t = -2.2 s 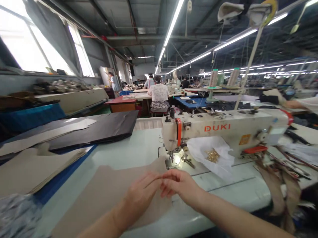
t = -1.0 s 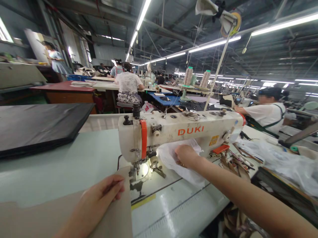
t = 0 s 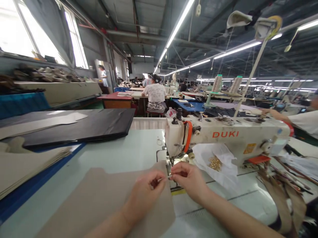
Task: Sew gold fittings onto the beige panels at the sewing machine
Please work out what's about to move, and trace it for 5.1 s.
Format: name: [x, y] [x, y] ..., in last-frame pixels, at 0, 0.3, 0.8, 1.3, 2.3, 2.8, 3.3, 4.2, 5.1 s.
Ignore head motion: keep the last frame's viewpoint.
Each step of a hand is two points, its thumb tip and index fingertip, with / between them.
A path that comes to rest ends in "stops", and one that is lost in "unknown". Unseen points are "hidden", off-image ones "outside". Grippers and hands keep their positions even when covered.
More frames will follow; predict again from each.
small gold fitting: [170, 177] [167, 172] [169, 175] [168, 178] [163, 179] [164, 177] [166, 177] stops
left hand: [164, 180]/[165, 186] [161, 175]/[162, 182] [166, 181]/[167, 189] [170, 180]/[166, 174] [158, 184]/[161, 184] [161, 180]/[161, 181] [165, 178]/[163, 177] [165, 178]/[166, 181] [164, 180]/[166, 182]
right hand: [172, 178]/[172, 173] [170, 176]/[169, 173] [173, 179]/[169, 181] [168, 182]/[169, 179] [165, 191]/[164, 179] [168, 180]/[167, 182] [170, 180]/[170, 183] [169, 179]/[167, 182] [171, 180]/[170, 185]

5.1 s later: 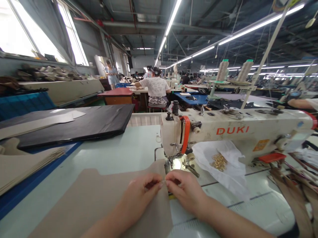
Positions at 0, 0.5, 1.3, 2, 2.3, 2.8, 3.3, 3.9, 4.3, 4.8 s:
beige fabric panel: [112, 206] [110, 218] [103, 229] [101, 231] [104, 229] [105, 224] [107, 222] [108, 219] [108, 221] [106, 224]
left hand: [161, 184]/[163, 185] [159, 202]/[157, 173] [162, 181]/[166, 186] [162, 181]/[165, 186] [162, 181]/[166, 186] [164, 181]/[164, 188] [166, 180]/[167, 186] [167, 180]/[167, 187] [168, 180]/[167, 188] [166, 182]/[169, 185]

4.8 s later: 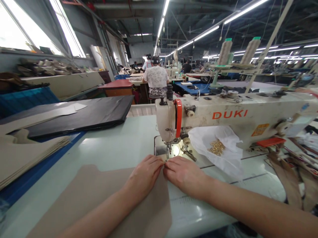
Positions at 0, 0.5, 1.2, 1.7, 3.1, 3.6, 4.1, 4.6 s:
beige fabric panel: [110, 199] [116, 190] [126, 176] [125, 176] [127, 174] [127, 175] [117, 194] [103, 220]
left hand: [163, 164]/[166, 168] [166, 161]/[170, 163] [169, 151]/[173, 153] [169, 151]/[172, 153] [168, 155]/[170, 151] [168, 155]/[170, 152] [161, 165]/[165, 161] outside/[130, 208]
right hand: [166, 176]/[167, 175] [170, 172]/[170, 171] [174, 161]/[171, 161] [173, 162]/[171, 160] [172, 165]/[172, 164] [172, 165]/[172, 165] [170, 172]/[170, 172] [173, 171]/[174, 173]

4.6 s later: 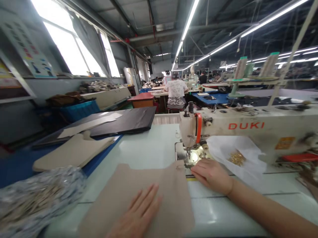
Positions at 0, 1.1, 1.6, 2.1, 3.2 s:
beige fabric panel: [142, 198] [137, 126] stops
beige fabric panel: [74, 151] [74, 151] hidden hidden [151, 190]
left hand: [153, 230]/[161, 192] [135, 130]/[132, 124] unknown
right hand: [193, 172]/[194, 175] [193, 169]/[189, 172] [192, 171]/[191, 174] [192, 170]/[192, 174] [180, 194]/[174, 184]

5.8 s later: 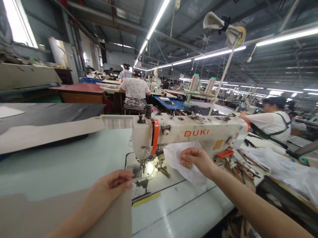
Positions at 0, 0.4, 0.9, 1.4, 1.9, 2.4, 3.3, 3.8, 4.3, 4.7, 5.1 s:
beige fabric panel: [70, 218] [70, 218] [70, 218] [70, 218] [70, 218] [70, 218] [70, 218] [70, 218] [70, 218] [70, 218] outside
small gold fitting: [181, 156] [157, 183] [138, 187] [136, 185] [129, 190] [129, 189] [131, 187] [129, 189] [129, 189] [130, 188] [131, 187]
short beige fabric strip: [136, 178] [138, 185] [135, 188] [132, 187] [128, 192] [128, 192] [133, 184] [131, 188] [132, 187] [132, 186] [134, 186]
left hand: [133, 182]/[131, 179] [133, 190]/[134, 188] [131, 188]/[133, 189] [134, 188]/[130, 189] [131, 188]/[126, 186] [133, 190]/[129, 192] [130, 192]/[125, 193] [130, 190]/[125, 190] [128, 190]/[124, 192] [128, 190]/[124, 192] [118, 192]/[126, 174]
right hand: [179, 156]/[178, 160] [158, 183]/[157, 179] [139, 186]/[139, 183] [136, 183]/[136, 183] [127, 194]/[133, 189] [128, 191]/[134, 189] [134, 188]/[137, 191] [133, 190]/[136, 189] [134, 189]/[132, 191] [137, 187]/[132, 193] [140, 188]/[137, 193]

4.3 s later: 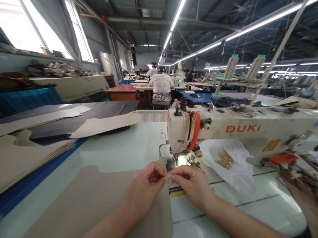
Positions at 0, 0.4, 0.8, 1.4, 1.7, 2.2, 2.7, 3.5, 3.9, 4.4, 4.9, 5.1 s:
beige fabric panel: [109, 204] [109, 204] [108, 207] [109, 216] [109, 218] [108, 219] [111, 215] [111, 214] [111, 211] [113, 207] stops
left hand: [166, 177]/[163, 178] [165, 177]/[163, 178] [157, 176]/[162, 161] [165, 183]/[168, 180] [168, 178]/[170, 183] [167, 178]/[170, 183] [169, 178]/[171, 182] [168, 177]/[170, 183] [168, 177]/[170, 183] [169, 177]/[170, 184] [170, 176]/[170, 182] [170, 176]/[171, 181]
right hand: [171, 177]/[169, 179] [173, 176]/[169, 180] [176, 178]/[174, 181] [170, 178]/[170, 181] [172, 177]/[173, 181] [176, 173]/[174, 177] [176, 182]/[176, 184] [178, 206]/[182, 206] [175, 203]/[177, 201] [171, 200]/[173, 201] stops

